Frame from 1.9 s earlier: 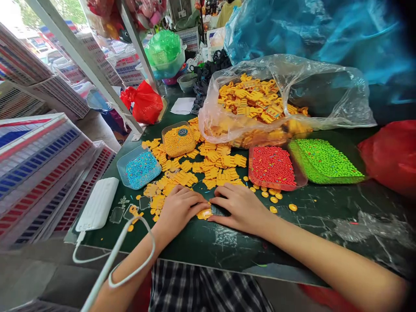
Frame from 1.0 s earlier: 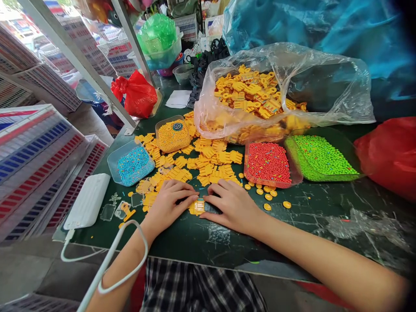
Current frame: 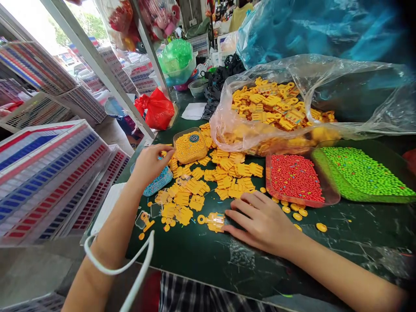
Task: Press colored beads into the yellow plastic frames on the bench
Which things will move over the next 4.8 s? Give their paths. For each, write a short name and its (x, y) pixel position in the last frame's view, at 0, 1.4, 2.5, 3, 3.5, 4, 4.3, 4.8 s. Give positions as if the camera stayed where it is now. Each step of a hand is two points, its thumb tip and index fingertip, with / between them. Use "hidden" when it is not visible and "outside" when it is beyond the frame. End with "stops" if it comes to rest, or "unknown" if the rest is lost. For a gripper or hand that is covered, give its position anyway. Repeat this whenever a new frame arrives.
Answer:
left hand: (173, 151)/(175, 153) (221, 220)/(221, 218) (215, 211)/(217, 208) (307, 183)/(305, 177) (311, 180)/(302, 178) (221, 224)/(219, 225) (222, 227)/(224, 225) (214, 220)/(218, 214)
right hand: (223, 225)/(229, 218) (222, 232)/(235, 227) (221, 236)/(232, 223) (224, 272)/(246, 253) (227, 257)/(242, 240) (229, 245)/(236, 234) (229, 242)/(234, 234) (232, 236)/(235, 227)

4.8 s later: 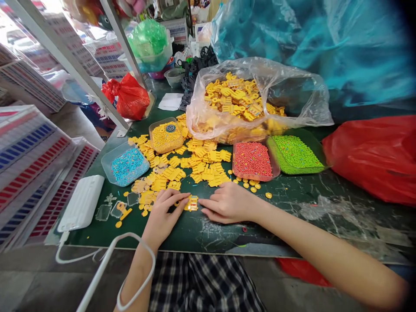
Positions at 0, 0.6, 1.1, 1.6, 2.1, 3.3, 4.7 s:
left hand: (188, 199)/(192, 195) (192, 202)/(191, 204) (195, 208)/(193, 206) (192, 207)/(191, 203) (192, 208)/(191, 198) (187, 205)/(192, 197) (186, 204)/(192, 199)
right hand: (202, 210)/(206, 204) (309, 145)/(307, 145) (308, 148)/(303, 148) (307, 158)/(302, 153) (303, 147)/(300, 147) (193, 215)/(195, 219) (195, 208)/(195, 205)

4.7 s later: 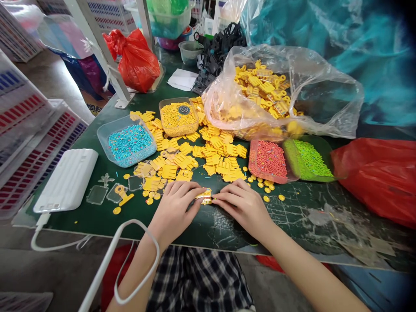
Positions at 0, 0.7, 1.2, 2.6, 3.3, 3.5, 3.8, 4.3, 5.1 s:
left hand: (201, 196)/(206, 191) (218, 198)/(217, 200) (206, 196)/(204, 200) (198, 194)/(203, 192) (201, 196)/(206, 194) (200, 195)/(205, 195) stops
right hand: (214, 202)/(211, 198) (227, 190)/(226, 192) (215, 201)/(218, 203) (352, 142)/(346, 158) (249, 176)/(243, 169) (253, 174)/(244, 169) (250, 173)/(244, 173) (206, 150)/(203, 148) (209, 155)/(204, 156)

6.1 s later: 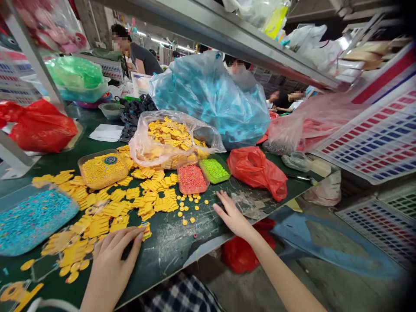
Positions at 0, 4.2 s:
yellow plastic frame with ring: (146, 231) (138, 238)
left hand: (143, 239)/(144, 232) (134, 240)/(143, 239)
right hand: (213, 206)/(214, 194) (245, 159)/(249, 160)

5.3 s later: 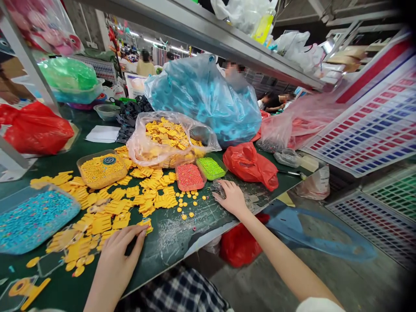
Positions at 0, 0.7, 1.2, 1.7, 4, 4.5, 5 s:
bunch of clear plastic covers: (221, 190) (220, 192) (229, 196) stops
left hand: (147, 235)/(147, 231) (147, 234)/(147, 231) (148, 234)/(145, 229) (160, 222)/(161, 216) (163, 213)/(170, 234) (144, 222)/(166, 219) (140, 224)/(157, 210)
right hand: (214, 192)/(216, 183) (217, 185)/(226, 171) (233, 155)/(236, 153) (236, 161)/(244, 154) unknown

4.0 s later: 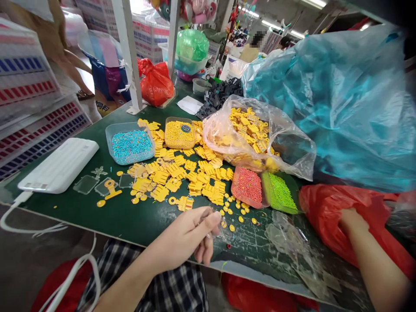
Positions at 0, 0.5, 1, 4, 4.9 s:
large red plastic bag: hidden hidden (347, 229) (359, 229) (359, 229)
bunch of clear plastic covers: (287, 240) (287, 240) (287, 240) (285, 224) (305, 222)
left hand: (223, 211)/(214, 236) (202, 206)/(216, 215) (194, 202)/(214, 201) (200, 239)/(192, 217) (321, 223)/(313, 215)

